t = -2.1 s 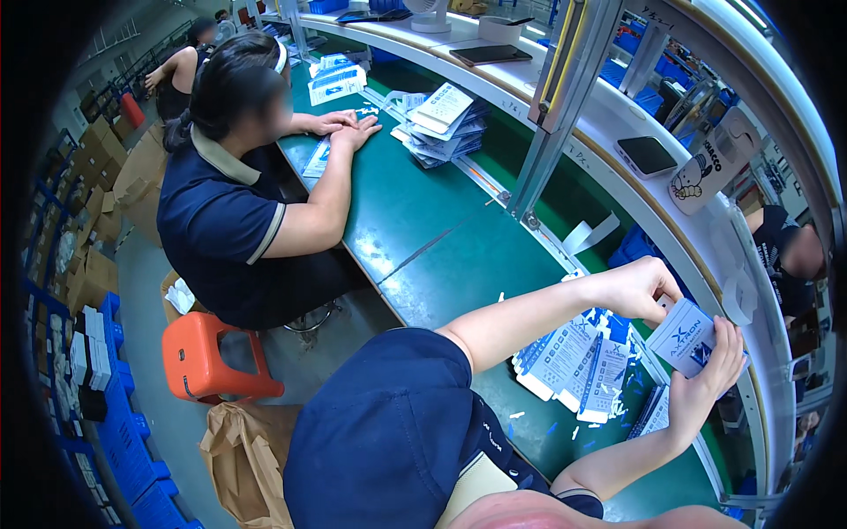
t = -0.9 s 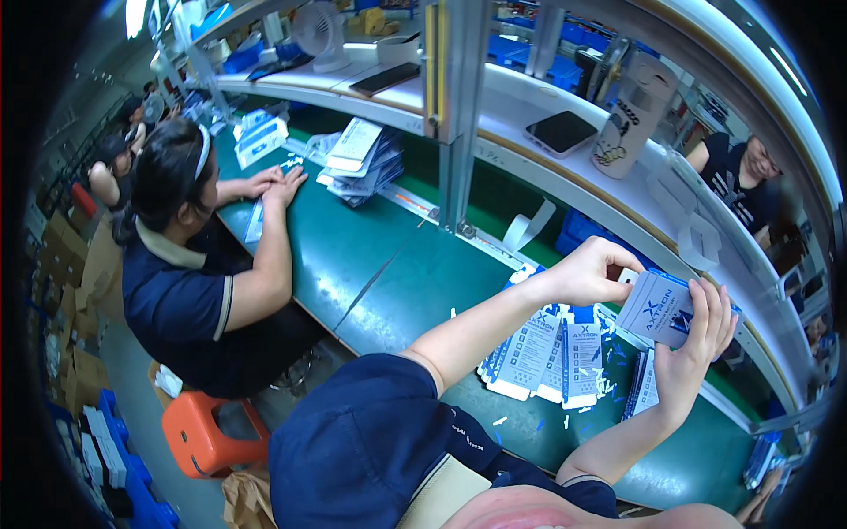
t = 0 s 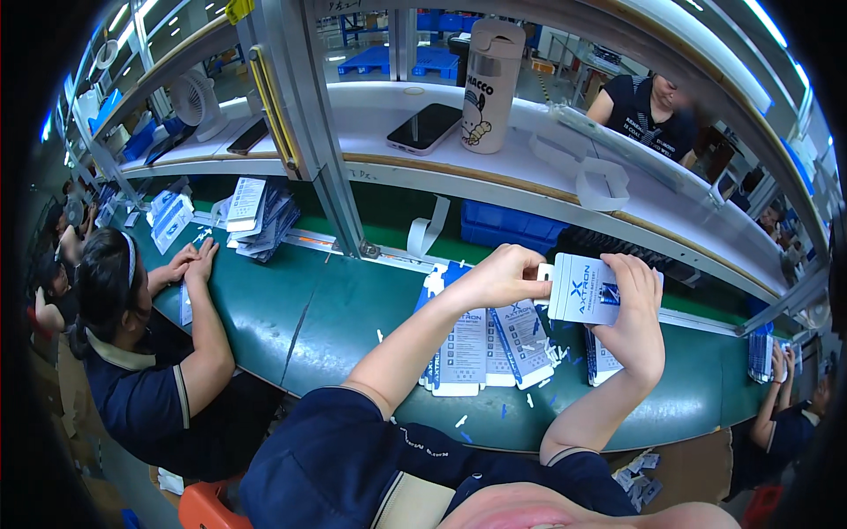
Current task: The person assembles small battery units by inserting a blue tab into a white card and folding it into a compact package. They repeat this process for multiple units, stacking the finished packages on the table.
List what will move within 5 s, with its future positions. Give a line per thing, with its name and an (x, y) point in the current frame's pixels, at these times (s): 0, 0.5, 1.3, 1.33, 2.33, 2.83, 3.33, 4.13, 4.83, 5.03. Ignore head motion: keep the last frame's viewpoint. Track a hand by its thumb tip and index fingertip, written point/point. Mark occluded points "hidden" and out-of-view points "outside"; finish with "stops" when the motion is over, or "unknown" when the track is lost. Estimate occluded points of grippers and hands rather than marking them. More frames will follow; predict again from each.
white and blue Axtron battery box: (594, 290) (587, 251) (538, 243) (550, 234) (521, 263) (541, 274) (538, 266) (532, 256) (541, 272) (535, 274)
left hand: (551, 288)/(544, 282) (548, 255)/(553, 221) (512, 218)/(523, 221) (518, 220)/(529, 224) (539, 265)/(550, 230) (538, 245)/(542, 211) (533, 243)/(545, 221) (532, 243)/(532, 236) (537, 264)/(539, 256) (537, 262)/(533, 254)
right hand: (602, 316)/(608, 259) (576, 288)/(601, 226) (557, 256)/(542, 255) (568, 253)/(549, 251) (568, 243)/(583, 219) (563, 247)/(574, 212) (554, 246)/(553, 221) (548, 248)/(550, 241) (545, 275)/(548, 268) (551, 272)/(554, 259)

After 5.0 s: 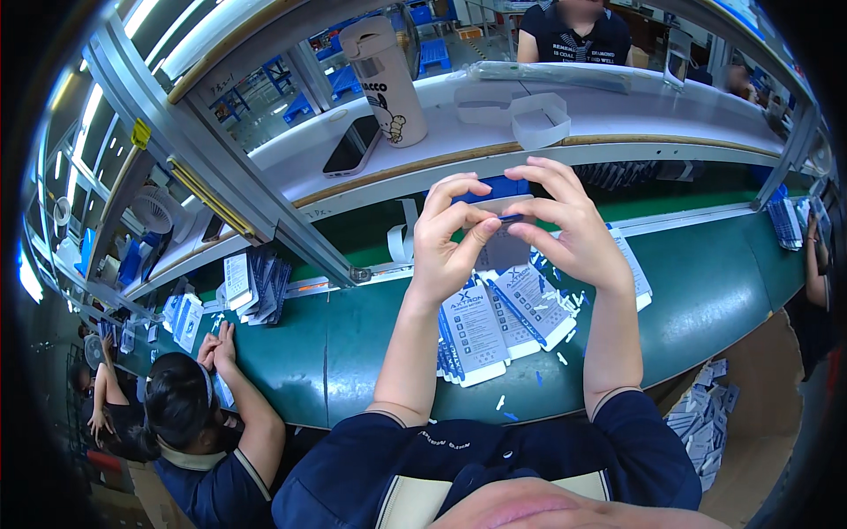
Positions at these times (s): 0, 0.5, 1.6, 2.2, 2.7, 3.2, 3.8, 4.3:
white and blue Axtron battery box: (500, 238) (494, 252) (501, 243) (490, 239) (493, 249) (489, 248) (498, 259) (490, 259)
left hand: (498, 225)/(491, 220) (485, 225)/(484, 225) (489, 223)/(481, 224) (481, 210)/(439, 180) (467, 205)/(463, 204) (459, 193)/(458, 186) (460, 211)/(461, 207) (455, 228)/(459, 220)
right hand: (515, 229)/(513, 215) (495, 236)/(498, 236) (509, 223)/(512, 212) (510, 201)/(519, 167) (512, 199)/(519, 195) (517, 182)/(501, 183) (517, 197)/(515, 196) (519, 199)/(524, 212)

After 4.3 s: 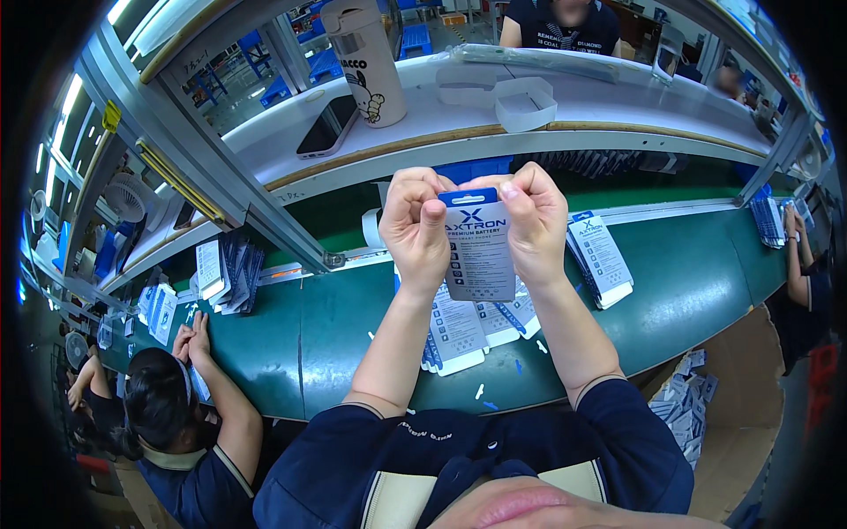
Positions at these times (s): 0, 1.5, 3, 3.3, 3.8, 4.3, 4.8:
white and blue Axtron battery box: (478, 246) (601, 253) (592, 253) (608, 253) stops
white and blue Axtron battery box: (517, 309) (517, 309) (505, 264) (497, 246) (482, 201) (492, 174) (514, 167)
left hand: (435, 211)/(438, 203) (499, 294)/(486, 228) (486, 236)/(484, 209) (485, 219)/(485, 201) (466, 189)/(462, 172) (453, 177)/(439, 153) (450, 177)/(454, 172)
right hand: (503, 182)/(507, 196) (590, 254)/(602, 196) (577, 248)/(592, 204) (574, 253)/(595, 194) (525, 209)/(534, 155) (495, 209)/(505, 136) (519, 188)/(506, 136)

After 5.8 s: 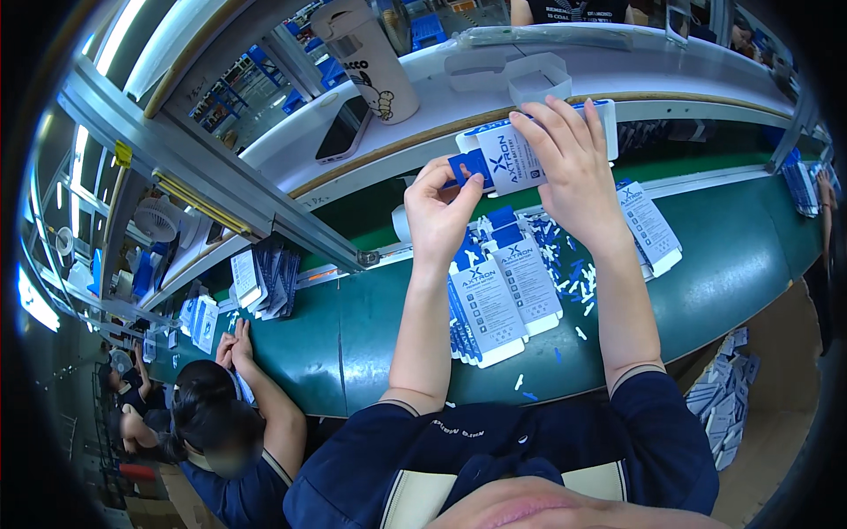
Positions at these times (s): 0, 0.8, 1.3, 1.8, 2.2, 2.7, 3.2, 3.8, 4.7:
white and blue Axtron battery box: (532, 149) (522, 158) (521, 160) (520, 161) (517, 158) (515, 156) (509, 142) (516, 198) (506, 185)
left hand: (480, 178)/(478, 176) (480, 181)/(476, 175) (482, 177)/(487, 169) (495, 184)/(486, 182) (494, 177)/(483, 179) (492, 172)/(478, 171) (487, 165)/(470, 154) (468, 160)/(465, 138) (458, 159)/(448, 136)
right hand: (548, 158)/(519, 118) (559, 169)/(511, 121) (556, 176)/(510, 122) (563, 175)/(519, 122) (560, 169)/(519, 117) (553, 168)/(518, 112) (509, 171)/(533, 105) (539, 209)/(513, 146) (539, 165)/(518, 148)

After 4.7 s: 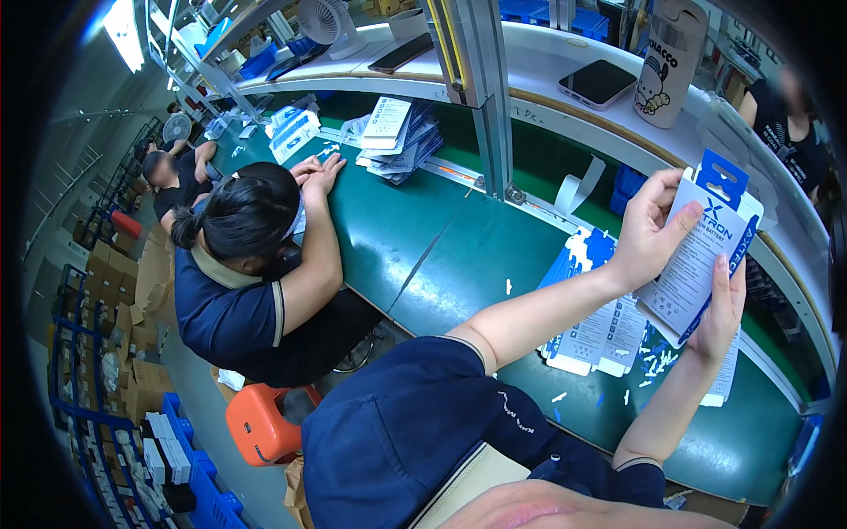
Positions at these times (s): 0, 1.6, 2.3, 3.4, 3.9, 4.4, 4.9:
white and blue Axtron battery box: (699, 251) (723, 234) (711, 254) (678, 266) stops
left hand: (699, 207)/(696, 179) (706, 228)/(695, 247) (704, 224)/(695, 254) (687, 204)/(677, 161) (691, 220)/(685, 202) (687, 204)/(682, 210) (703, 244)/(699, 214)
right hand: (724, 259)/(717, 232) (725, 274)/(711, 268) (725, 275)/(710, 268) (706, 261)/(714, 250) (705, 252)/(734, 224) (704, 244)/(721, 226) (711, 248)/(728, 221)

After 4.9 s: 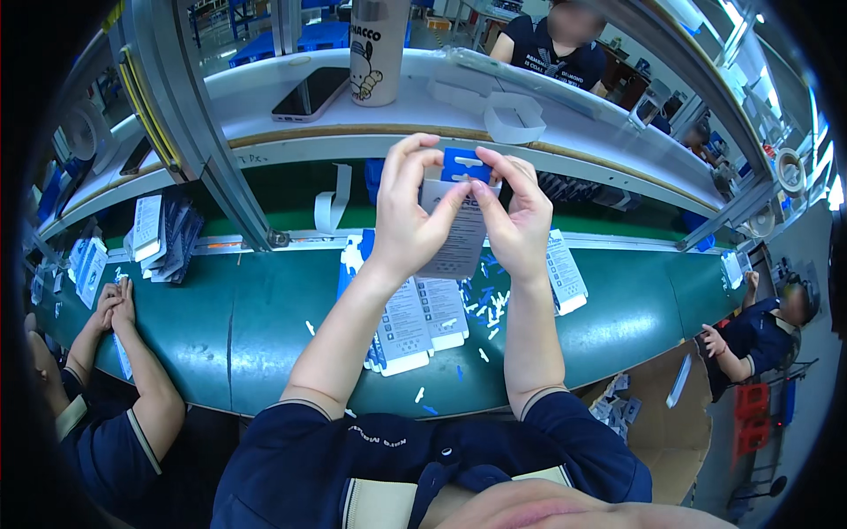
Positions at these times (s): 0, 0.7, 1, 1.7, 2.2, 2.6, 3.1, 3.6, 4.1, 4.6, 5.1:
white and blue Axtron battery box: (451, 220) (457, 201) (460, 201) (459, 211) (461, 199) (459, 200) (462, 225) (461, 240) (467, 229) (460, 241) (450, 244)
left hand: (463, 188)/(445, 164) (457, 190)/(441, 181) (459, 190)/(439, 179) (451, 183)/(438, 149) (457, 189)/(454, 173) (453, 182)/(449, 167) (457, 193)/(450, 178) (457, 204)/(456, 188) (463, 208)/(459, 200) (458, 204)/(449, 205) (462, 211)/(447, 219)
right hand: (474, 186)/(480, 153) (475, 188)/(469, 165) (478, 188)/(470, 167) (475, 186)/(479, 151) (475, 184)/(475, 154) (473, 184)/(472, 162) (480, 194)/(478, 182) (475, 202)/(471, 188) (474, 205)/(474, 205) (472, 201)/(473, 201) (466, 216)/(465, 215)

